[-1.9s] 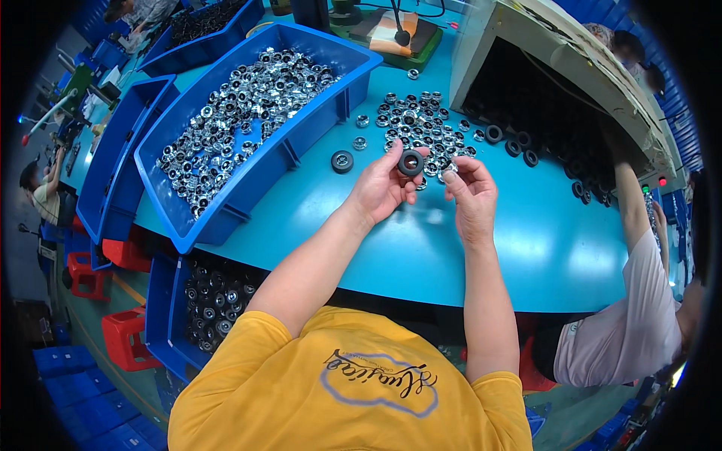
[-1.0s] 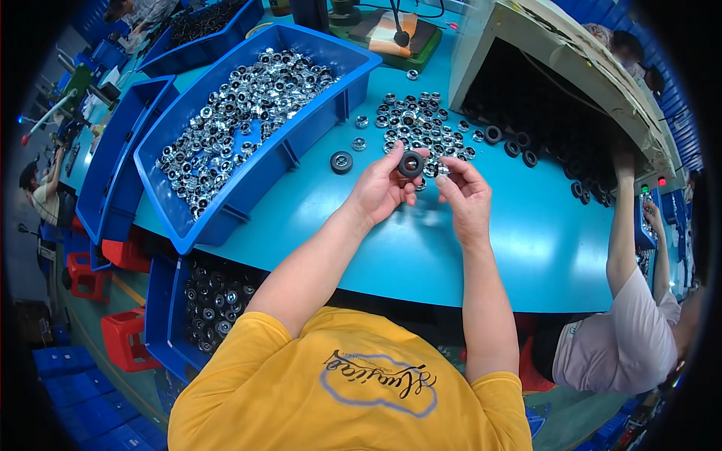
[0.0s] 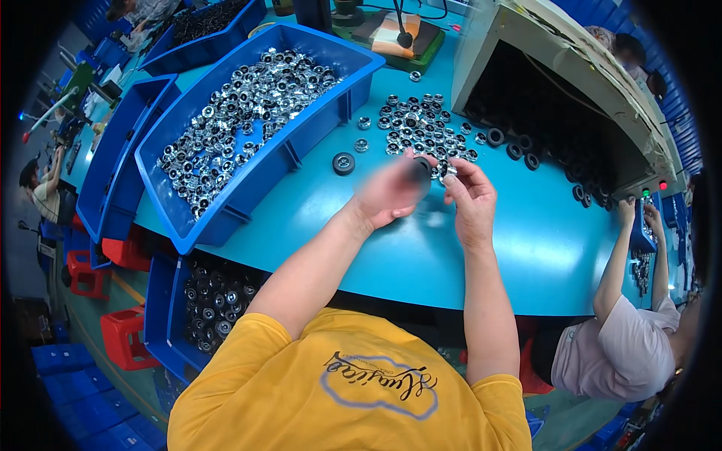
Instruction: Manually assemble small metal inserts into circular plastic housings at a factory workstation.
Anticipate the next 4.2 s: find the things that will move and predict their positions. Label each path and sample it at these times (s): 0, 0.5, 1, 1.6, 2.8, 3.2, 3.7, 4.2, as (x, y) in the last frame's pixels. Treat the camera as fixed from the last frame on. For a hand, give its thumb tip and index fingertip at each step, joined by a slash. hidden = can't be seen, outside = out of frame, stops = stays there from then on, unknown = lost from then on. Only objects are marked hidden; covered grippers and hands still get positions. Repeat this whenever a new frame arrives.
black rubber tire ring: (420, 170) (412, 180) (413, 183) (413, 186) (420, 171) (420, 168) (435, 175) (432, 177)
left hand: (404, 148)/(435, 166) (401, 144)/(425, 192) (404, 145)/(422, 197) (408, 147)/(417, 203) (407, 152)/(427, 159) (415, 155)/(418, 161) (431, 181)/(432, 183) (429, 182)/(428, 185)
right hand: (446, 179)/(449, 163) (447, 178)/(451, 162) (447, 178)/(450, 162) (446, 178)/(450, 163) (447, 178)/(450, 163) (434, 184)/(434, 170) (435, 187)/(440, 189) (436, 185)/(438, 187)

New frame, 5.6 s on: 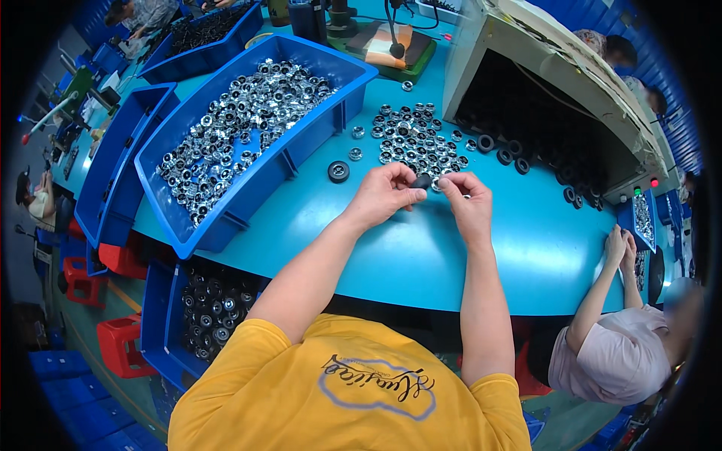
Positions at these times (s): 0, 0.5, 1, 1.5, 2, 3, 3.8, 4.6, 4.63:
left hand: (421, 196)/(417, 186) (422, 195)/(421, 191) (419, 187)/(420, 187) (410, 170)/(420, 178) (409, 172)/(418, 175) (417, 179)/(423, 169) (430, 207)/(432, 172) (421, 205)/(425, 176) (421, 206)/(426, 176)
right hand: (438, 185)/(439, 182) (429, 190)/(426, 187) (431, 188)/(434, 187) (437, 187)/(441, 168) (427, 194)/(439, 172) (424, 190)/(434, 165) (425, 190)/(427, 179) (418, 193)/(419, 184) (417, 193)/(419, 185)

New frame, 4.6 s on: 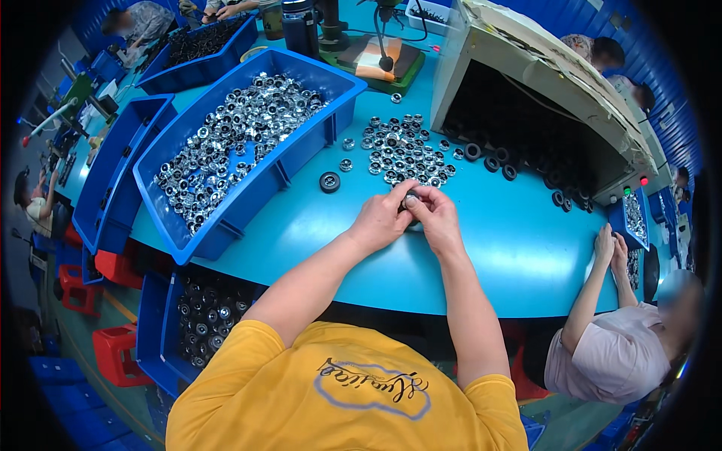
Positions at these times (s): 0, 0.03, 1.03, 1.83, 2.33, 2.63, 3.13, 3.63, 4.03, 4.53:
left hand: (410, 213)/(413, 184) (410, 214)/(414, 185) (409, 214)/(416, 183) (421, 212)/(425, 184) (416, 201)/(423, 179) (402, 188)/(414, 183) (413, 199)/(420, 177) (417, 206)/(421, 177) (415, 215)/(423, 184) (419, 213)/(419, 186)
right hand: (407, 201)/(408, 193) (406, 201)/(408, 194) (404, 200)/(410, 195) (413, 195)/(416, 188) (421, 192)/(417, 185) (412, 194)/(410, 188) (423, 189)/(419, 184) (422, 189)/(417, 185) (425, 190)/(417, 192) (430, 182)/(422, 185)

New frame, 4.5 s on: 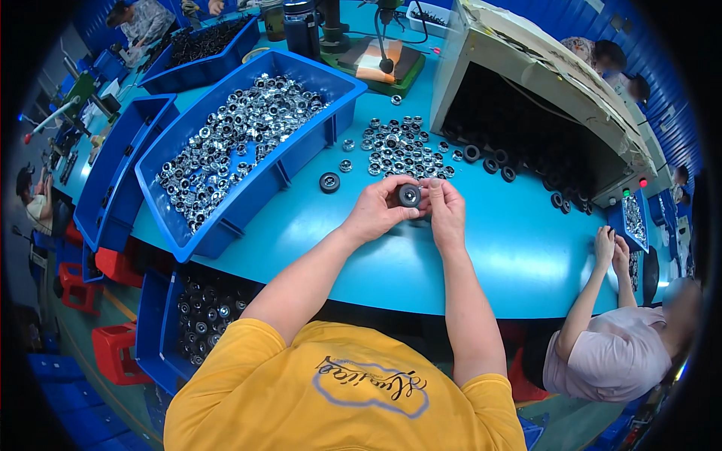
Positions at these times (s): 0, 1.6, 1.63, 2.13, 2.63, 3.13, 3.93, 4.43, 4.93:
black rubber tire ring: (410, 195) (406, 193) (406, 194) (405, 189) (404, 193) (396, 193) (293, 197) stops
chrome hub insert: (410, 195) (407, 192) (408, 192) (405, 189) (404, 191) (398, 193) (293, 195) stops
black rubber tire ring: hidden hidden hidden hidden hidden hidden (460, 153) (388, 186) (384, 183)
left hand: (418, 214)/(417, 186) (406, 204)/(409, 180) (406, 203)/(409, 179) (412, 204)/(406, 178) (408, 197)/(404, 183) (401, 207)/(397, 184) (359, 214)/(361, 198) (378, 185)/(387, 187) (371, 181)/(383, 191)
right hand: (429, 183)/(421, 186) (415, 192)/(410, 186) (415, 192)/(411, 186) (417, 191)/(413, 183) (415, 192)/(413, 184) (433, 184)/(427, 182) (466, 161)/(471, 155) (392, 202)/(398, 192) (399, 209)/(404, 197)

